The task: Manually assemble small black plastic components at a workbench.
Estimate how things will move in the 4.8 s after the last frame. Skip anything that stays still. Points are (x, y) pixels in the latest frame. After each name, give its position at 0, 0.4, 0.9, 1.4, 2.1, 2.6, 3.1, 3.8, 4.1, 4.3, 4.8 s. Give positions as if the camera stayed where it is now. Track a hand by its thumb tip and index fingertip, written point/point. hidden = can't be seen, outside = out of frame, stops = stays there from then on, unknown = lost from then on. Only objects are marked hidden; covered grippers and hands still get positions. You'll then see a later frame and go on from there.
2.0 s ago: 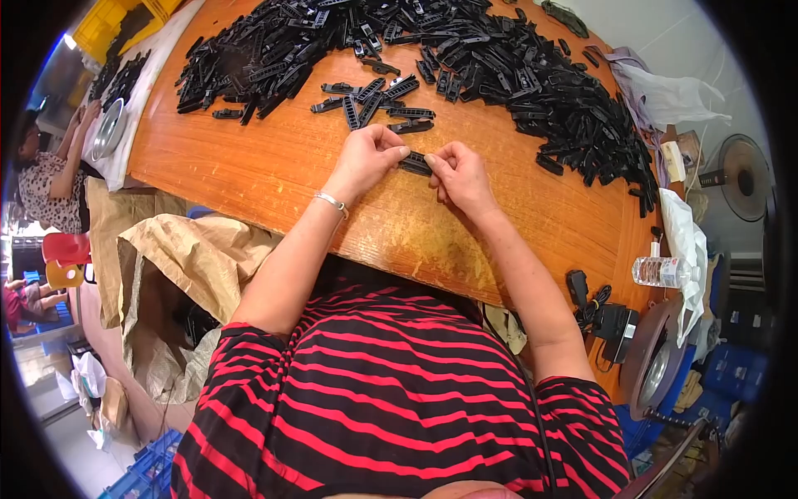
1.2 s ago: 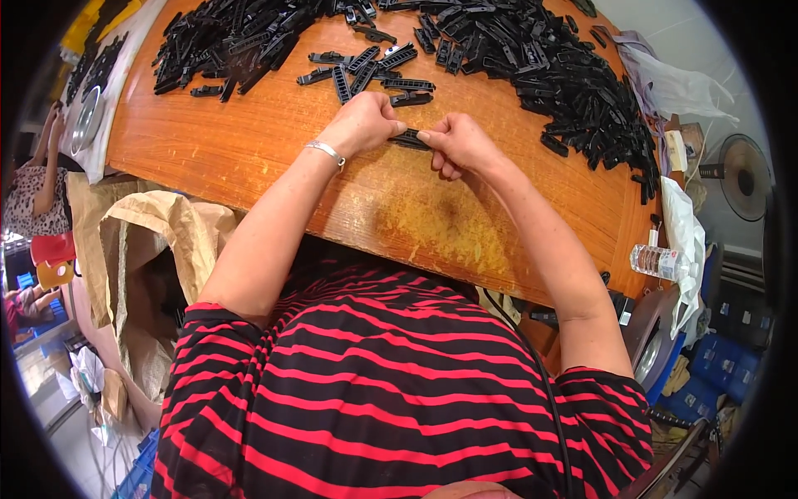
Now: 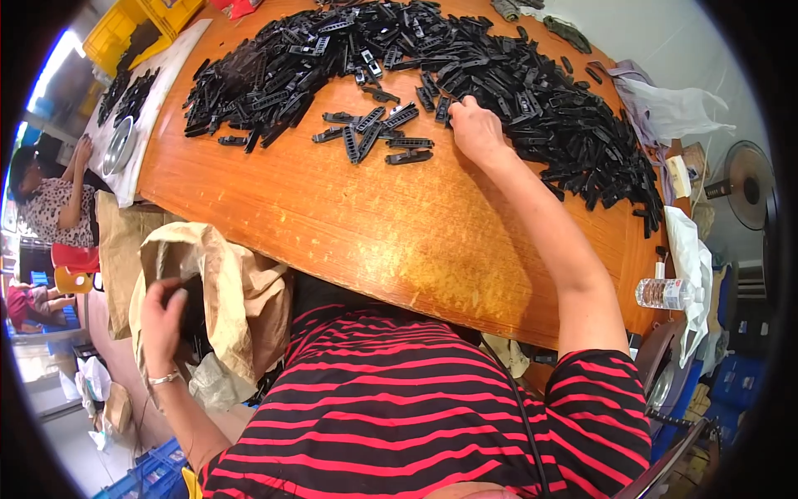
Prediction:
black plastic housing: (444, 110) (454, 134) (422, 195) (421, 200) (421, 201) (415, 212) hidden hidden hidden hidden hidden
black slotted plastic insert: (409, 157) (409, 157) (416, 157) (416, 189) (421, 195) (415, 209) hidden hidden hidden hidden hidden
black plastic housing: hidden hidden (471, 136) (471, 136) (471, 136) (471, 136) (467, 131) (417, 186) stops
black slotted plastic insert: (410, 142) (410, 142) (410, 142) (410, 142) (410, 142) (410, 142) (410, 142) (418, 135) (419, 151) (426, 166) (425, 179)
left hand: (177, 290)/(177, 282) (263, 149)/(260, 145) (405, 159)/(401, 147) (423, 176)/(415, 180) (411, 186)/(399, 186) (404, 198)/(388, 190) (163, 302)/(159, 301) (410, 144)/(402, 129) (410, 155)/(403, 140) (419, 174)/(415, 160) (416, 171)/(409, 168)
right hand: (451, 120)/(456, 112) (459, 144)/(463, 137) (436, 199)/(436, 196) (437, 189)/(437, 177) (432, 189)/(441, 194) (424, 199)/(439, 201) (466, 142)/(477, 130) (421, 196)/(430, 184) (436, 167)/(448, 159) (433, 156)/(435, 159) (436, 174)/(444, 178)

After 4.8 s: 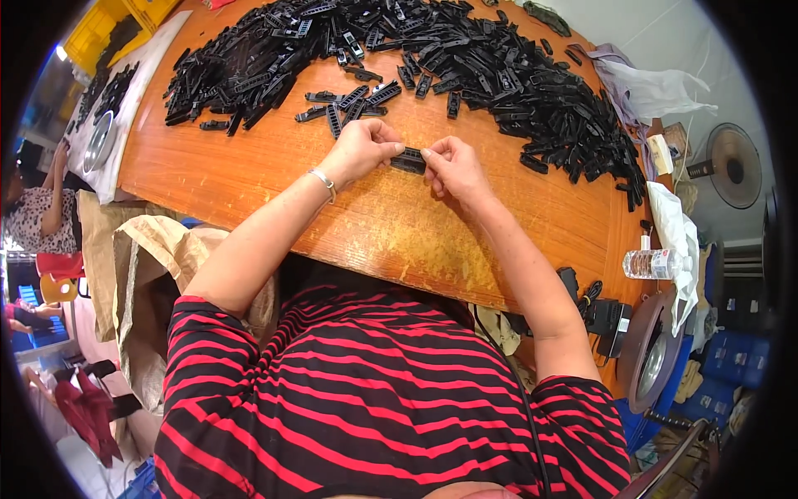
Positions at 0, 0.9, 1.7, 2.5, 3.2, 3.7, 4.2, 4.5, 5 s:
black plastic housing: (453, 105) (453, 105) (449, 106) (392, 173) (395, 177) (395, 178) (319, 180) hidden hidden
black slotted plastic insert: hidden hidden hidden (352, 119) (396, 170) (396, 174) (319, 174) hidden hidden
left hand: (402, 147)/(395, 145) (399, 156)/(384, 154) (169, 229)/(165, 226) (351, 145)/(339, 129) (390, 158)/(380, 157) (389, 168)/(374, 165) (294, 172)/(272, 174) (163, 309)/(157, 313) (157, 257)/(154, 262)
right hand: (423, 150)/(430, 153) (418, 162)/(431, 166) (448, 117)/(463, 110) (392, 178)/(399, 160) (409, 168)/(414, 174) (406, 172)/(419, 176) (457, 166)/(463, 170) (551, 168)/(555, 151) (466, 145)/(463, 128)

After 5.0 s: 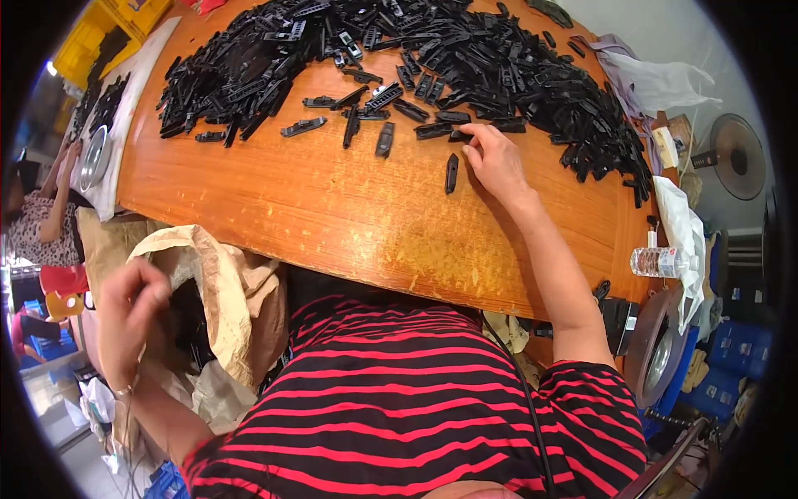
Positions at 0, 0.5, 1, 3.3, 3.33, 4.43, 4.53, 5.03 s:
black plastic housing: (451, 173) (434, 181) (386, 183) (385, 205) stops
black slotted plastic insert: (350, 127) (349, 129) (348, 131) (385, 201) stops
black plastic housing: (385, 140) (385, 140) (385, 140) (376, 162) (378, 165) (384, 178) stops
black slotted plastic insert: (372, 115) (372, 115) (372, 115) (380, 136) (381, 136) (389, 167) stops
left hand: (165, 275)/(162, 280) (355, 129)/(343, 121) (349, 142)/(340, 128) (372, 135)/(370, 124) (372, 136)/(368, 125) (385, 157)/(376, 156) (386, 155)/(375, 156) (385, 162)/(358, 140)
right hand: (472, 147)/(468, 130) (442, 183)/(439, 171) (382, 185)/(401, 167) (392, 163)/(399, 154) (393, 163)/(400, 155) (399, 162)/(415, 166) stops

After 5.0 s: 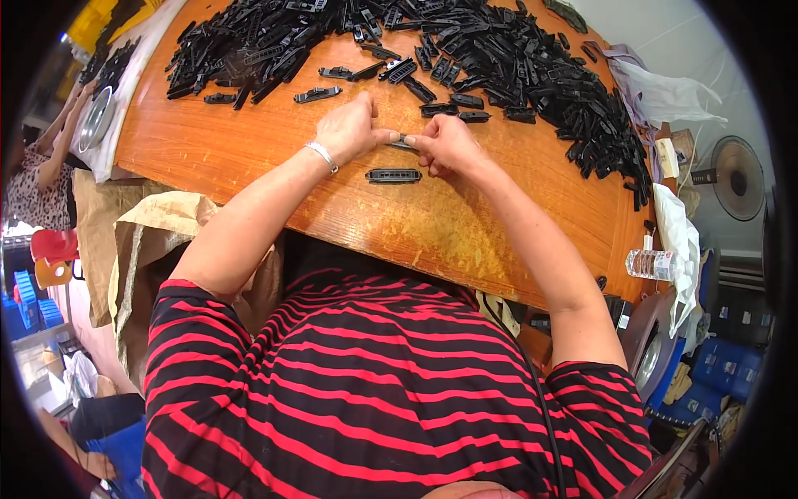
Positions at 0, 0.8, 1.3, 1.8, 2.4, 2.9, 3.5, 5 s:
black plastic housing: (394, 177) (171, 223) hidden hidden hidden hidden hidden hidden
black slotted plastic insert: (394, 173) (171, 217) hidden hidden hidden hidden hidden hidden
black plastic housing: (438, 110) (441, 113) (427, 124) (411, 129) (420, 135) (415, 138) (405, 143) hidden
black slotted plastic insert: (317, 94) (317, 94) (317, 94) (344, 93) (421, 122) (416, 132) (406, 139) hidden
black plastic housing: (474, 116) (474, 116) (474, 116) (474, 116) (474, 116) (474, 116) (474, 116) (392, 140)
black slotted plastic insert: (335, 72) (335, 72) (335, 72) (335, 72) (335, 72) (335, 72) (335, 72) (340, 96)
left hand: (393, 138)/(368, 114) (179, 257)/(176, 194) (201, 146)/(190, 144) (338, 102)/(335, 92) (417, 114)/(413, 109) (413, 120)/(402, 121) (402, 128)/(385, 125) (330, 95)/(328, 89)
right hand: (410, 138)/(426, 145) (451, 116)/(454, 105) (429, 135)/(442, 124) (414, 137)/(422, 129) (429, 125)/(437, 134) (424, 130)/(436, 139) (415, 145)/(427, 151) (399, 129)/(399, 123)

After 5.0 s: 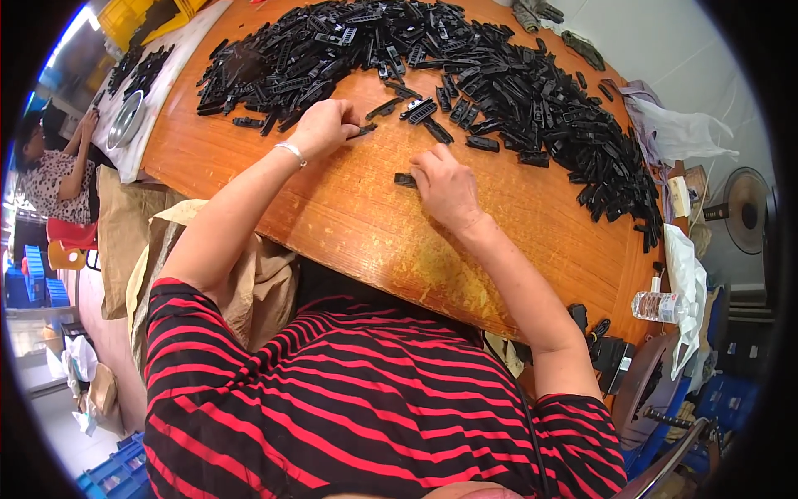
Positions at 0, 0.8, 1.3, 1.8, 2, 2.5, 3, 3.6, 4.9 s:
black plastic housing: (407, 180) (412, 182) (413, 180) (411, 188) (350, 196) hidden hidden hidden hidden
black slotted plastic insert: (362, 130) (413, 172) (415, 176) (411, 182) (347, 189) hidden hidden hidden hidden
black plastic housing: (438, 130) (438, 130) (438, 130) (438, 130) (438, 130) (434, 128) (423, 159) (424, 166) (416, 165)
black slotted plastic insert: hidden hidden hidden hidden hidden hidden hidden (432, 115) (418, 159)
left hand: (352, 128)/(350, 123) (403, 163)/(398, 164) (408, 166)/(395, 168) (397, 171)/(384, 167) (323, 180)/(307, 177) (192, 216)/(185, 216) (398, 114)/(397, 109) (431, 132)/(429, 134) (413, 148)/(400, 148)
right hand: (415, 168)/(415, 161) (428, 168)/(434, 172) (423, 173)/(435, 177) (420, 177)/(431, 184) (433, 177)/(443, 188) (436, 138)/(446, 130) (428, 169)/(435, 162) (436, 138)/(443, 136) (427, 157)/(436, 165)

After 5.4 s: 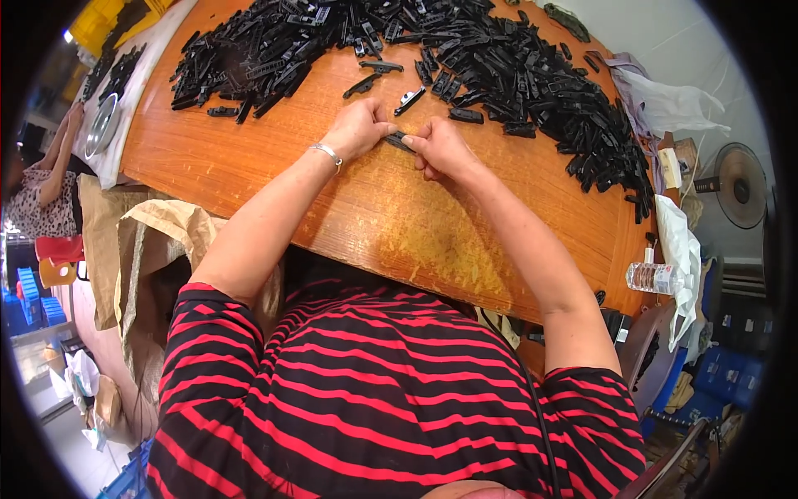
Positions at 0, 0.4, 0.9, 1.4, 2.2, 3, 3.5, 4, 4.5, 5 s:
black plastic housing: (399, 142) (284, 182) hidden hidden hidden hidden hidden hidden hidden hidden
black slotted plastic insert: (400, 137) (284, 176) hidden hidden hidden hidden hidden hidden hidden hidden
black plastic housing: (465, 115) (458, 114) (444, 119) (402, 167) stops
black slotted plastic insert: (409, 101) (409, 101) (409, 101) (406, 97) (401, 159) (402, 162) (402, 158) (403, 156) (404, 158) (404, 162)
left hand: (391, 128)/(377, 125) (255, 167)/(226, 161) (202, 165)/(198, 161) (395, 109)/(382, 103) (392, 153)/(380, 153) (395, 158)/(378, 156) (397, 156)/(378, 155) (400, 149)/(383, 153) (398, 152)/(382, 157) (394, 160)/(376, 159)
right hand: (405, 140)/(420, 145) (452, 123)/(460, 120) (450, 126)/(451, 116) (405, 159)/(407, 156) (412, 148)/(418, 154) (411, 152)/(422, 154) (408, 149)/(421, 151) (413, 145)/(426, 155) (411, 146)/(423, 153) (410, 153)/(423, 155)

